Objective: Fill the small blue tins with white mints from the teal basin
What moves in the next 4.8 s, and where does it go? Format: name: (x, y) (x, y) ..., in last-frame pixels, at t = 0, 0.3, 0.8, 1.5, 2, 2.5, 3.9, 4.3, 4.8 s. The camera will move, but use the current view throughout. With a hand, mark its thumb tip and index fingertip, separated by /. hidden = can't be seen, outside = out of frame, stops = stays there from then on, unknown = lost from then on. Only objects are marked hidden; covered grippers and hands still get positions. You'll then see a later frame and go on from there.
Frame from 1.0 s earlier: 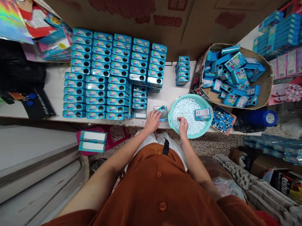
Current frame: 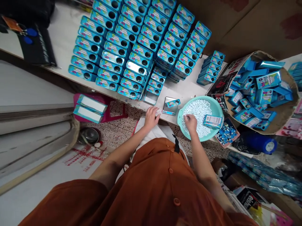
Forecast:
small blue tin: (173, 103) (173, 103) (173, 103) (173, 104) (176, 103) (156, 102) (150, 97) stops
left hand: (160, 115)/(160, 109) (160, 114)/(161, 109) (159, 114)/(160, 109) (169, 109)/(169, 102) (178, 110)/(178, 100) (150, 104)/(156, 102) (179, 107)/(179, 107) (181, 104)/(181, 105) (201, 105)/(202, 98)
right hand: (186, 116)/(185, 117) (186, 109)/(184, 109) (187, 112)/(188, 109) (188, 127)/(187, 124) (190, 131)/(188, 129) (190, 131)/(188, 128) (193, 134)/(191, 131) (194, 138)/(191, 135) (203, 130)/(201, 127)

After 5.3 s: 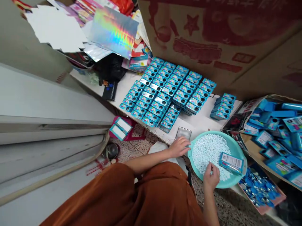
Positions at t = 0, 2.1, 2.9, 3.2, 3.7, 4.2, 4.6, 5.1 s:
small blue tin: (220, 115) (219, 118) (185, 134) (185, 135) stops
left hand: (191, 149)/(192, 145) (142, 143)/(141, 143) (139, 142)/(138, 141) (135, 144)/(134, 144) (133, 142)/(133, 142) (134, 140)/(134, 140) (147, 143)/(150, 141) (180, 137)/(185, 133)
right hand: (210, 165)/(209, 162) (222, 120)/(222, 122) (185, 138)/(187, 139) (187, 142)/(189, 140) (189, 172)/(191, 168) (188, 180)/(190, 173) (191, 181)/(192, 175) (205, 179)/(205, 173)

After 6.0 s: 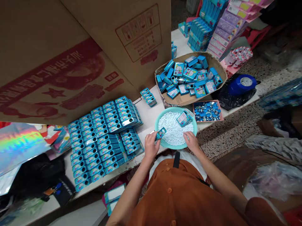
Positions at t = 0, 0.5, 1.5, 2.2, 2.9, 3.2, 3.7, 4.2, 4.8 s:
small blue tin: (160, 134) (156, 136) (151, 137) stops
left hand: (159, 138)/(158, 131) (156, 141)/(152, 135) (153, 142)/(147, 136) (151, 141)/(148, 137) (152, 159)/(146, 154) (151, 159)/(145, 155) (150, 148)/(142, 145) (150, 160)/(145, 156) (141, 170)/(139, 166)
right hand: (184, 135)/(182, 133) (185, 134)/(183, 132) (185, 135)/(183, 134) (182, 135)/(180, 134) (182, 136)/(181, 135) (180, 136)/(179, 135) (178, 137)/(177, 134) (166, 138)/(169, 138) (172, 125)/(172, 130)

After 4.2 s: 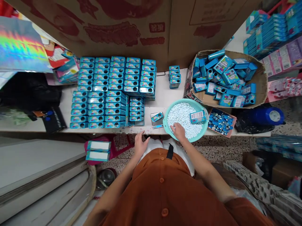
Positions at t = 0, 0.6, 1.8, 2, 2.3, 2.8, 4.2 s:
left hand: (149, 137)/(145, 131) (137, 141)/(136, 137) (128, 144)/(128, 141) (127, 144)/(127, 141) (125, 145)/(126, 142) (127, 145)/(127, 142) (154, 122)/(153, 117)
right hand: (171, 126)/(173, 127) (185, 117)/(182, 122) (169, 105)/(162, 109) (169, 106)/(160, 110) (167, 106)/(159, 110) (167, 108)/(158, 111) (195, 127)/(188, 130)

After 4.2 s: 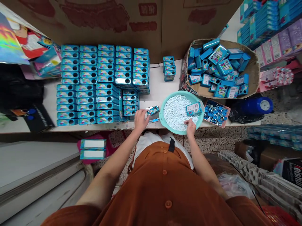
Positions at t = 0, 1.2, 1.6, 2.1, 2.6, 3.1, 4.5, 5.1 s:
small blue tin: (152, 110) (155, 111) (154, 110) (154, 110) (154, 110) (153, 110) (161, 112) (148, 112)
left hand: (149, 115)/(149, 110) (164, 114)/(164, 112) (142, 105)/(141, 103) (144, 110)/(143, 108) (147, 110)/(146, 109) (150, 112)/(149, 110) (159, 117)/(159, 110) (151, 115)/(145, 111)

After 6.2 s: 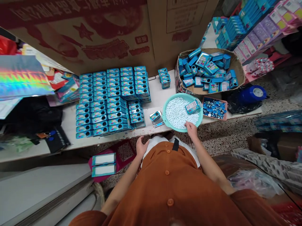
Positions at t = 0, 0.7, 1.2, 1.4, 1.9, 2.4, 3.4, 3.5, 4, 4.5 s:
small blue tin: (156, 116) (156, 116) (157, 115) (157, 116) (139, 128) (140, 124) (141, 127) (141, 129) (140, 128) (141, 125)
left hand: (148, 141)/(144, 137) (141, 137)/(141, 135) (156, 120)/(153, 113) (153, 120)/(155, 117) (134, 132)/(137, 129) (136, 126)/(139, 124) (135, 131)/(137, 129) (134, 132)/(137, 131) (136, 129)/(139, 128) (139, 125)/(141, 124)
right hand: (187, 122)/(184, 126) (178, 132)/(176, 134) (178, 129)/(177, 132) (182, 127)/(180, 131) (178, 122)/(177, 125) (180, 128)/(178, 132) (181, 122)/(179, 126) (180, 121)/(179, 126) (178, 120)/(178, 125) (176, 120)/(176, 125)

